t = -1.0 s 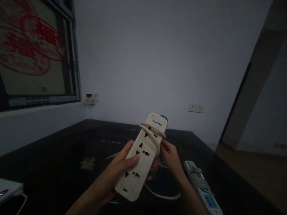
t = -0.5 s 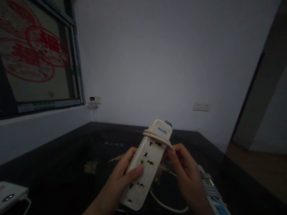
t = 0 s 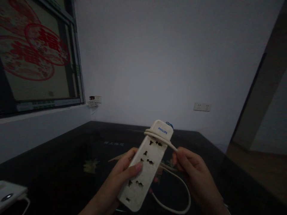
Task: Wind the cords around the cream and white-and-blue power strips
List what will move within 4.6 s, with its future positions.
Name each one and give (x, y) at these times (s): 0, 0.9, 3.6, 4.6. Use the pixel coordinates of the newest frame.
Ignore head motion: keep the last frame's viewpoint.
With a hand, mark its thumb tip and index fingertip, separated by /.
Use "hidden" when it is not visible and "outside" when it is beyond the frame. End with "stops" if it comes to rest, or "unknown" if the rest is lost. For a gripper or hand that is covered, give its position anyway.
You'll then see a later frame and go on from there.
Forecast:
cream Philips power strip with cord: (147, 162) (152, 164) outside (147, 158)
left hand: (144, 164)/(149, 157) (147, 170)/(150, 163) outside (140, 164)/(139, 160)
right hand: (175, 150)/(173, 165) (191, 154)/(188, 166) outside/(170, 204) (161, 155)/(156, 154)

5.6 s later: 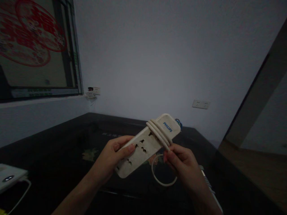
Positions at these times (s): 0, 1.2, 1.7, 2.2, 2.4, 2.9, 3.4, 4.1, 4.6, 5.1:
cream Philips power strip with cord: (147, 143) (137, 140) (148, 194) (135, 191) (133, 177) (136, 159) (138, 154) (136, 134) (140, 137) (138, 131)
right hand: (165, 150)/(165, 162) (149, 160)/(146, 161) (146, 164)/(149, 164) (146, 171)/(151, 169) (145, 162)/(147, 164) (153, 147)/(152, 150) (155, 146)/(152, 147) (155, 155)/(153, 168) (172, 157)/(167, 168) (159, 149)/(156, 158)

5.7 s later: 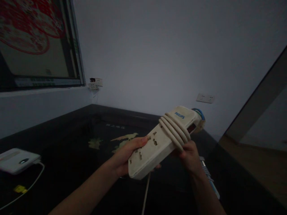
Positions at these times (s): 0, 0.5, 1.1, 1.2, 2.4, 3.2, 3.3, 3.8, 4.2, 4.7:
cream Philips power strip with cord: (161, 142) (169, 193) (144, 170) (142, 161) (145, 127) (141, 122) (141, 122) (144, 124) (148, 126) (150, 126)
left hand: (147, 139)/(159, 145) (149, 170)/(156, 174) (143, 169)/(140, 168) (142, 164)/(139, 162) (138, 135)/(139, 124) (135, 130)/(135, 122) (135, 130)/(134, 122) (136, 130)/(136, 124) (136, 129)/(140, 123) (139, 128)/(145, 129)
right hand: (180, 154)/(171, 159) (175, 174)/(175, 175) (152, 156)/(153, 158) (152, 153)/(153, 156) (173, 138)/(163, 145) (168, 140)/(162, 137) (169, 141)/(163, 136) (170, 141)/(165, 137) (161, 144)/(164, 156) (168, 148)/(167, 167)

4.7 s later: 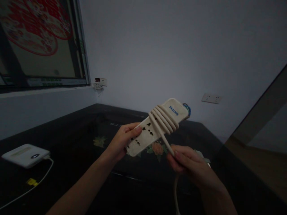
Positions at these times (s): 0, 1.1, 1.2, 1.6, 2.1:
cream Philips power strip with cord: (155, 126) (162, 142) (163, 145) (143, 131) (178, 195)
left hand: (144, 128)/(149, 129) (150, 133)/(163, 144) (152, 135)/(166, 149) (134, 128)/(146, 150) (160, 173)/(165, 179)
right hand: (174, 149)/(172, 168) (186, 150)/(176, 157) (189, 154)/(178, 167) (185, 153)/(179, 164) unknown

